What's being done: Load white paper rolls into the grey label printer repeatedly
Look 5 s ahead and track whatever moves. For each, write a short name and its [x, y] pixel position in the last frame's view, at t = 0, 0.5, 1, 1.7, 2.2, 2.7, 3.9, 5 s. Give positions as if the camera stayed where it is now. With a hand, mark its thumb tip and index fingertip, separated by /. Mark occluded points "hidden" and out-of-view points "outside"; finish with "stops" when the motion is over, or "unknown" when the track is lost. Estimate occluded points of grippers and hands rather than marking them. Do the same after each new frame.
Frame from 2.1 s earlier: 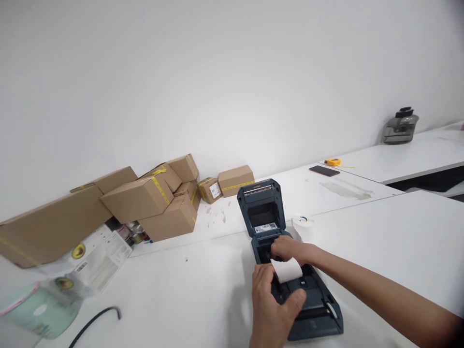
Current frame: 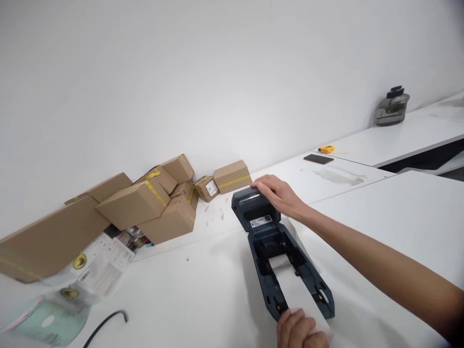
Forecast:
grey label printer: [281, 259] [284, 274] [283, 270] [279, 265] [279, 259] stops
right hand: [259, 183]/[250, 189] [310, 297]/[293, 287] [321, 304]/[298, 281] [318, 300]/[296, 278] [323, 293]/[300, 275] [297, 291]/[283, 274] [274, 236]/[267, 241] [286, 266]/[275, 262]

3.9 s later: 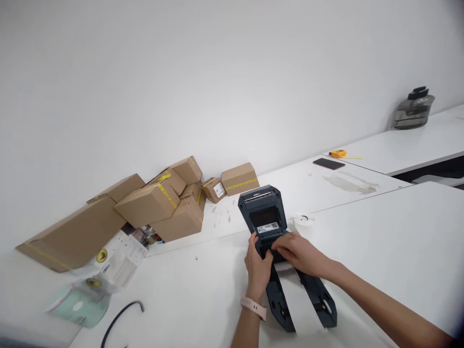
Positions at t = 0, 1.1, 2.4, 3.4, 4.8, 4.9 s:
grey label printer: [286, 266] [286, 266] [286, 266] [286, 266] [289, 276] [289, 275]
small white paper roll: [283, 266] [284, 268] hidden hidden [349, 267] [349, 267]
large white paper roll: [303, 225] [303, 225] [291, 235] [282, 260] hidden hidden
left hand: [267, 252]/[256, 234] [264, 251]/[252, 235] [261, 248]/[245, 236] [264, 251]/[269, 247] [276, 290]/[257, 276] [277, 291]/[258, 277]
right hand: [281, 246]/[275, 249] [292, 274]/[282, 270] [305, 265]/[279, 242] [275, 266]/[271, 252] [316, 288]/[313, 264] [316, 290]/[313, 265]

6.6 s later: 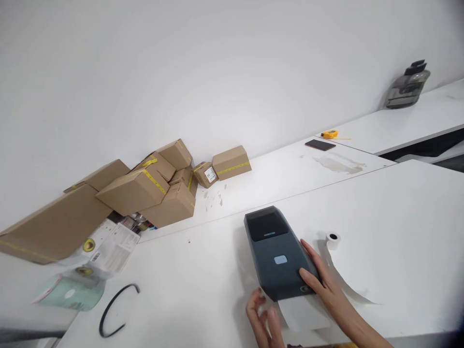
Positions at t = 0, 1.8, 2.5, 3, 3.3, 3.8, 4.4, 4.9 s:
grey label printer: [277, 253] [277, 253] [278, 253] [275, 250] [276, 244] stops
large white paper roll: hidden hidden hidden hidden [270, 239] [270, 239] [270, 238] [287, 226]
left hand: [266, 302]/[263, 292] [249, 294]/[257, 293] [253, 273]/[247, 257] [248, 273]/[245, 254] [240, 227]/[237, 220] [253, 230]/[242, 219] stops
right hand: [302, 264]/[301, 241] [288, 270]/[276, 260] [309, 264]/[299, 238] [310, 257]/[300, 232] [280, 205]/[274, 186] [268, 182]/[269, 169] [273, 254]/[258, 232] [306, 245]/[273, 220]

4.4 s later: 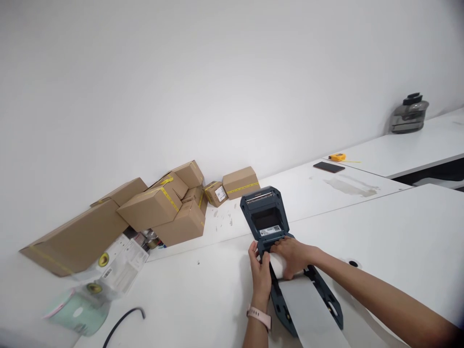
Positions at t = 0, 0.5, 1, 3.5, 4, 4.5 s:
small white paper roll: [353, 266] [353, 266] hidden hidden hidden [287, 263]
large white paper roll: [284, 263] [302, 249] [315, 224] [301, 232] stops
left hand: [265, 251]/[256, 242] [264, 250]/[253, 242] [264, 251]/[253, 242] [272, 252]/[259, 242] [272, 252]/[260, 242] [272, 282]/[268, 261]
right hand: [289, 281]/[272, 256] [323, 269]/[287, 242] [323, 232]/[303, 215] unknown

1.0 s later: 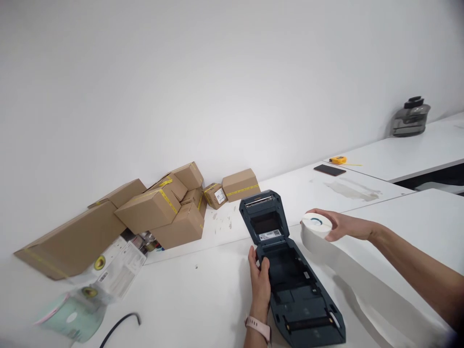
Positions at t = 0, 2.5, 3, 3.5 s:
large white paper roll: [316, 230] [301, 237] stops
left hand: [264, 257]/[253, 247] [272, 258]/[258, 247] [272, 258]/[259, 247] [271, 290]/[268, 267]

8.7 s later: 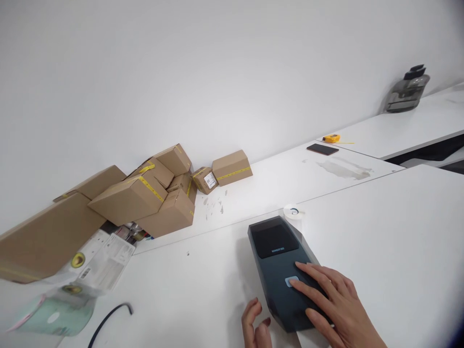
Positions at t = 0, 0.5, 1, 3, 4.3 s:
grey label printer: [286, 272] [286, 270] [290, 269] [281, 254] [281, 254]
large white paper roll: [294, 217] [294, 217] [294, 217] [294, 217] [280, 260]
right hand: [306, 303]/[291, 282] [328, 305]/[310, 271] [287, 213]/[277, 191] unknown

